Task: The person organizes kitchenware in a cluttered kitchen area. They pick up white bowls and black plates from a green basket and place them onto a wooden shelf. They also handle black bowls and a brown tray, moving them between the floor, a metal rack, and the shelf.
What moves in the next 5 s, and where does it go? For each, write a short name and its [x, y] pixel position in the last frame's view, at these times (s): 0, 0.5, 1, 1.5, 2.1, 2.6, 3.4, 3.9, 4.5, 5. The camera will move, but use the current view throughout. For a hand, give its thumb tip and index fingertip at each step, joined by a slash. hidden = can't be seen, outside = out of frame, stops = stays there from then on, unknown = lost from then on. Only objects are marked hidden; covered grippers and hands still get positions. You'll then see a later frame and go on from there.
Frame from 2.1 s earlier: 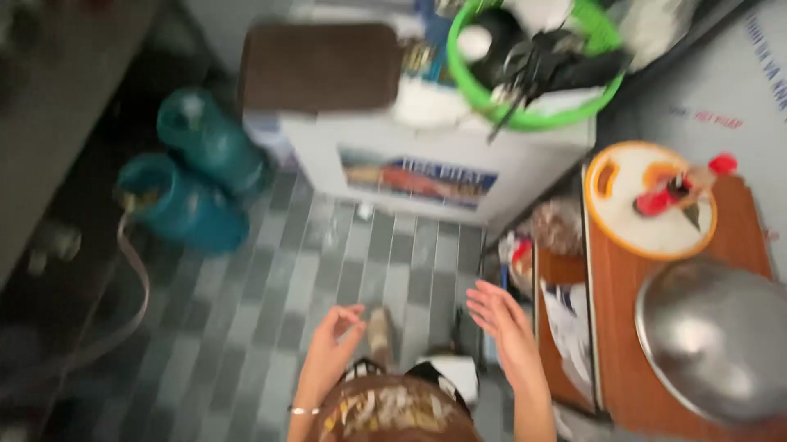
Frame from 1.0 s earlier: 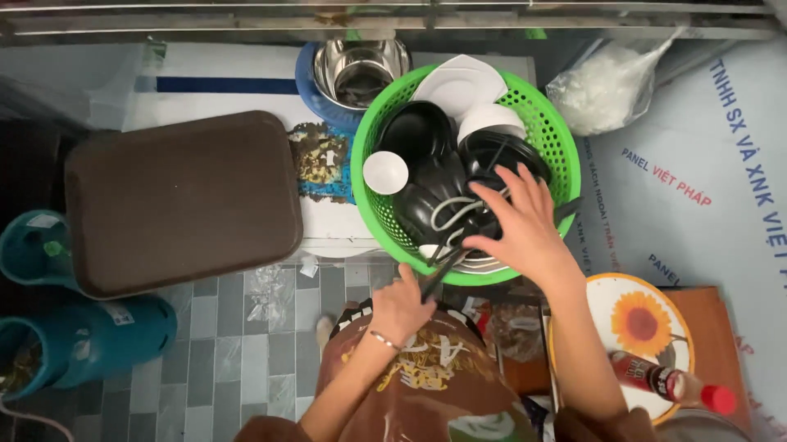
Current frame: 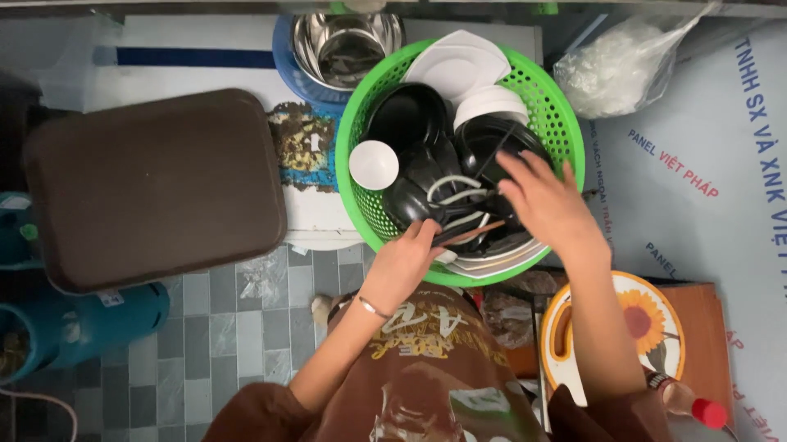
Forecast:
small white bowl: [374, 165] [374, 165] [374, 165] [374, 165] [374, 165] [374, 165] [374, 165] [374, 165] [371, 157] [357, 190]
brown wooden chopstick: [471, 233] [486, 229] [480, 233] [497, 218] [524, 185] [519, 159] [445, 125] [449, 112] [467, 102] [484, 119]
gray-handled scissors: [462, 196] [462, 196] [462, 196] [479, 190] [463, 174] [446, 169] [441, 134] [441, 137] [443, 128] [442, 128]
black spoon: hidden [522, 204] [527, 187] [536, 151] [489, 182] [468, 153] hidden hidden hidden hidden
black chopsticks: [457, 230] [467, 220] [476, 227] [469, 226] hidden hidden [436, 112] stops
left hand: [443, 252]/[432, 233] [462, 246]/[452, 226] [467, 234]/[456, 228] [468, 237]/[455, 223] [461, 214]/[451, 203] [443, 182]/[435, 177] [389, 95]/[388, 97] [351, 132]/[346, 122] [357, 144]/[346, 139] [344, 179]/[342, 166]
right hand: [502, 189]/[501, 158] [515, 179]/[521, 147] [516, 206]/[526, 177] [518, 170]/[526, 142] [544, 131]/[538, 119] [499, 222]/[508, 159] [485, 141]/[481, 121] [480, 137]/[485, 122] [478, 153]/[474, 125] [453, 259]/[449, 243]

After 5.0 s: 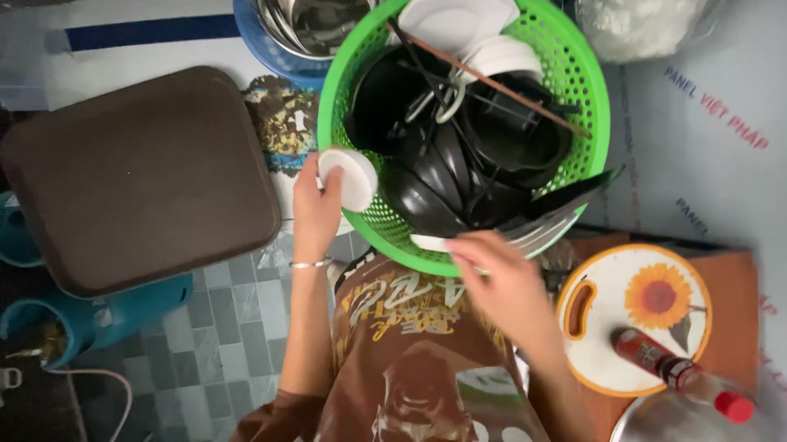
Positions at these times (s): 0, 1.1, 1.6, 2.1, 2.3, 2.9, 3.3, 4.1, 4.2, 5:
small white bowl: [350, 179] [349, 218] [316, 245] [200, 321] [204, 347] [242, 354] [309, 262] [342, 199] [343, 201] [334, 201]
small white saucer: [432, 243] [423, 241] [393, 244] [264, 315] [254, 342] [309, 335] [364, 248] [363, 196] [362, 198] [367, 192]
stack of white plates: [546, 235] [546, 235] [546, 235] [546, 235] [546, 235] [546, 235] [546, 235] [489, 259] [488, 259] [506, 249]
left hand: [334, 170]/[331, 154] [340, 208]/[351, 182] [306, 221]/[331, 202] [214, 271]/[258, 258] [218, 292]/[263, 283] [285, 324]/[308, 277] [326, 234]/[347, 203] [347, 194]/[339, 163] [349, 194]/[342, 163] [347, 189]/[346, 160]
right hand: [455, 259]/[449, 243] [425, 256]/[419, 234] [398, 260]/[399, 236] [277, 359]/[253, 346] [257, 385]/[227, 372] [301, 385]/[275, 374] [419, 269]/[410, 247] [527, 285]/[505, 246] [521, 274]/[511, 243] [545, 268]/[528, 243]

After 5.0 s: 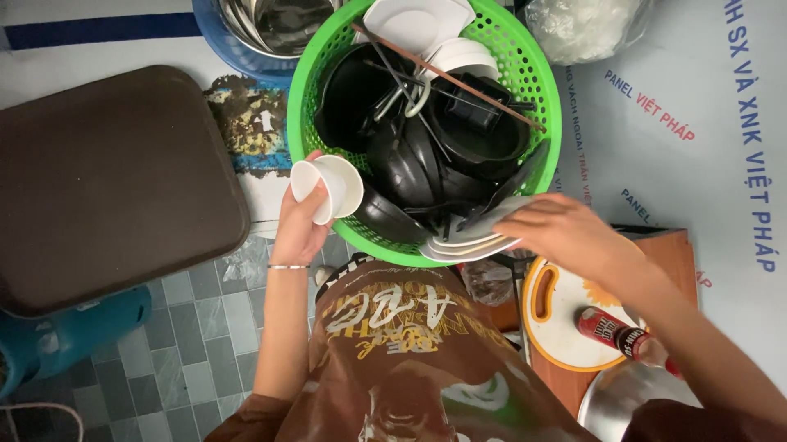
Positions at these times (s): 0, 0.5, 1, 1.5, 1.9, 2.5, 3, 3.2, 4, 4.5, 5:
small white bowl: [312, 192] [315, 190] [313, 194] [311, 193] [314, 194] [315, 190] [315, 193] [326, 190] [54, 411] outside [357, 195]
small white saucer: [342, 185] [344, 184] [343, 185] [340, 185] [342, 184] [344, 183] [345, 181] [360, 181] outside outside [318, 194]
stack of white plates: [480, 236] [530, 229] [596, 194] [503, 54] [501, 97] [483, 116] [494, 113] [464, 122] stops
left hand: [323, 182]/[320, 155] [323, 182]/[319, 156] [322, 183]/[317, 157] [319, 184]/[314, 160] [321, 182]/[320, 160] [323, 179]/[321, 160] [324, 190]/[321, 165] [345, 191]/[340, 147] outside outside [78, 360]/[135, 305]
right hand: [516, 250]/[500, 227] [586, 228]/[568, 212] [671, 188]/[647, 177] [560, 51]/[567, 39] [546, 102]/[549, 93] [513, 147]/[513, 121] [521, 172]/[530, 100] [446, 196]/[441, 143] [16, 415]/[21, 405] outside [338, 190]/[357, 191]

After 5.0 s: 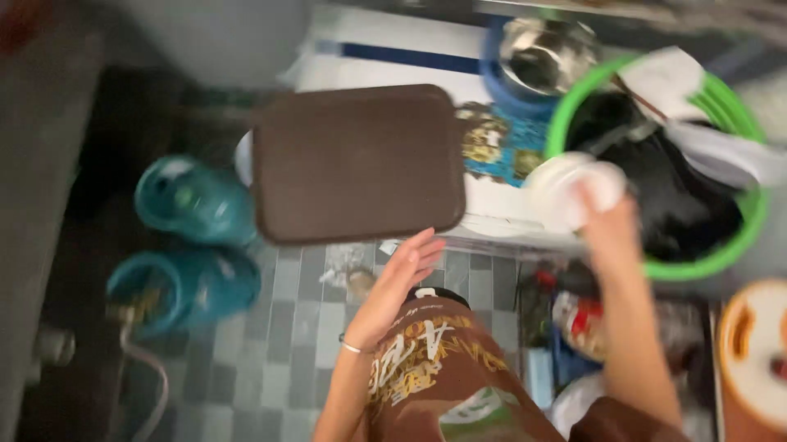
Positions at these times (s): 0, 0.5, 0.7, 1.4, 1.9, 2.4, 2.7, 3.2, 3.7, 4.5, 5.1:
small white bowl: [588, 194] [652, 175] [614, 166] [294, 371] outside outside outside outside outside outside outside
small white saucer: [547, 190] [624, 174] [590, 170] [234, 437] outside outside outside outside outside outside outside
left hand: [412, 250]/[430, 230] [316, 273]/[342, 254] [268, 318]/[293, 295] outside outside outside outside outside outside outside outside
right hand: [578, 186]/[581, 194] [662, 177]/[670, 177] [622, 169]/[631, 173] [236, 407]/[237, 396] outside outside outside outside outside outside outside

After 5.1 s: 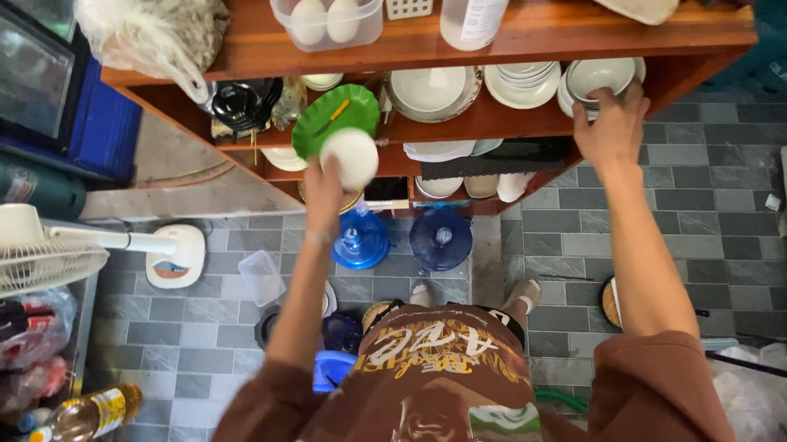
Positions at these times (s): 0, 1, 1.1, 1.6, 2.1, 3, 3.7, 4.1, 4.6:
small white bowl: [601, 76] [595, 85] [598, 86] [590, 89] [584, 89] [578, 99] [578, 99] [578, 99] hidden
left hand: [333, 154]/[337, 153] [296, 67]/[304, 68] [290, 66]/[296, 64] [296, 64]/[292, 69] [406, 108]/[387, 101] [445, 210]/[444, 201] [299, 412]/[306, 396] outside outside
right hand: [580, 114]/[592, 100] [603, 102]/[610, 91] [605, 100]/[617, 82] [617, 98]/[631, 76] [602, 104]/[623, 86] [509, 160]/[512, 153] [309, 261]/[292, 260] [256, 310]/[239, 311] [248, 340]/[237, 347]

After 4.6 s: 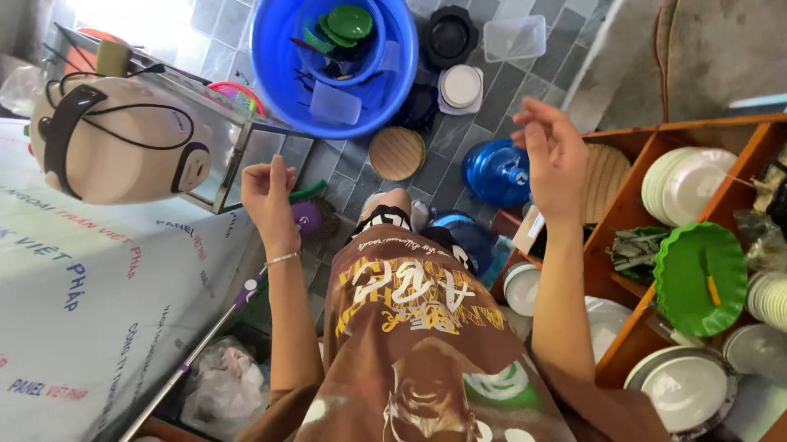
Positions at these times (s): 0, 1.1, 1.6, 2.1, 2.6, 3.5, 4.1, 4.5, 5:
left hand: [276, 161]/[275, 172] [289, 6]/[284, 7] outside outside outside outside outside outside outside
right hand: [532, 124]/[527, 103] outside outside outside outside outside outside outside outside

